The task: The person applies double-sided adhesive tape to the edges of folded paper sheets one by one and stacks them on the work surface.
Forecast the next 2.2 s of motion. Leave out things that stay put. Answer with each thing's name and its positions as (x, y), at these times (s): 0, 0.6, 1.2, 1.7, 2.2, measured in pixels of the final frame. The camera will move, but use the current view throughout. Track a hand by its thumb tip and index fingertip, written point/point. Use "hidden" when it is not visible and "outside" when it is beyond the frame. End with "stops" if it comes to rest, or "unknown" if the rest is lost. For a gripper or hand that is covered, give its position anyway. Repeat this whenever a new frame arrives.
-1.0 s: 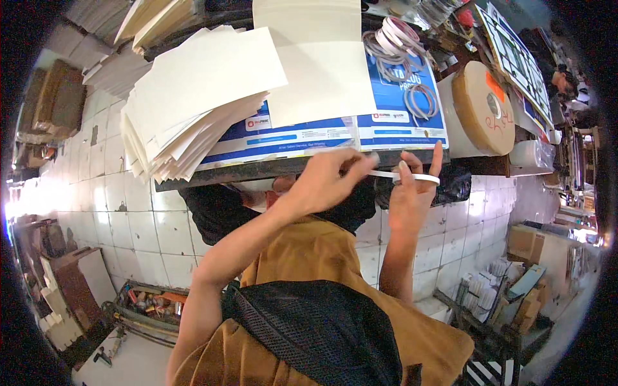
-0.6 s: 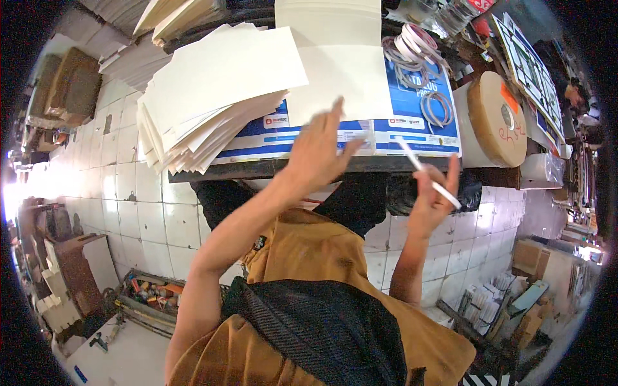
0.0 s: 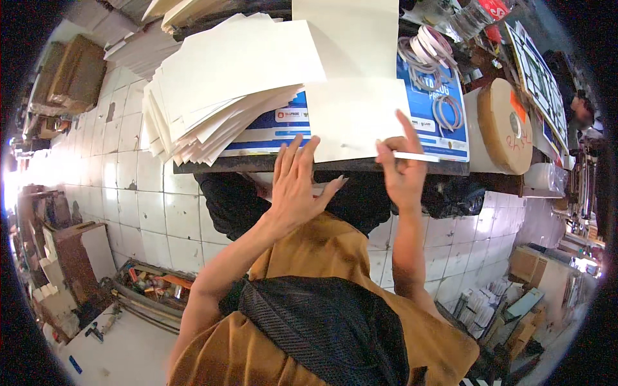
white double-sided tape roll: (415, 156) (385, 157) (444, 153) (438, 161) (432, 166)
left hand: (338, 181)/(315, 137) (323, 183)/(310, 149) (322, 178)/(316, 163) (316, 179)/(312, 163) (319, 171)/(316, 147)
right hand: (377, 147)/(396, 113) (352, 153)/(360, 120) (418, 148)/(426, 133) (415, 149)/(422, 145) (407, 157)/(413, 151)

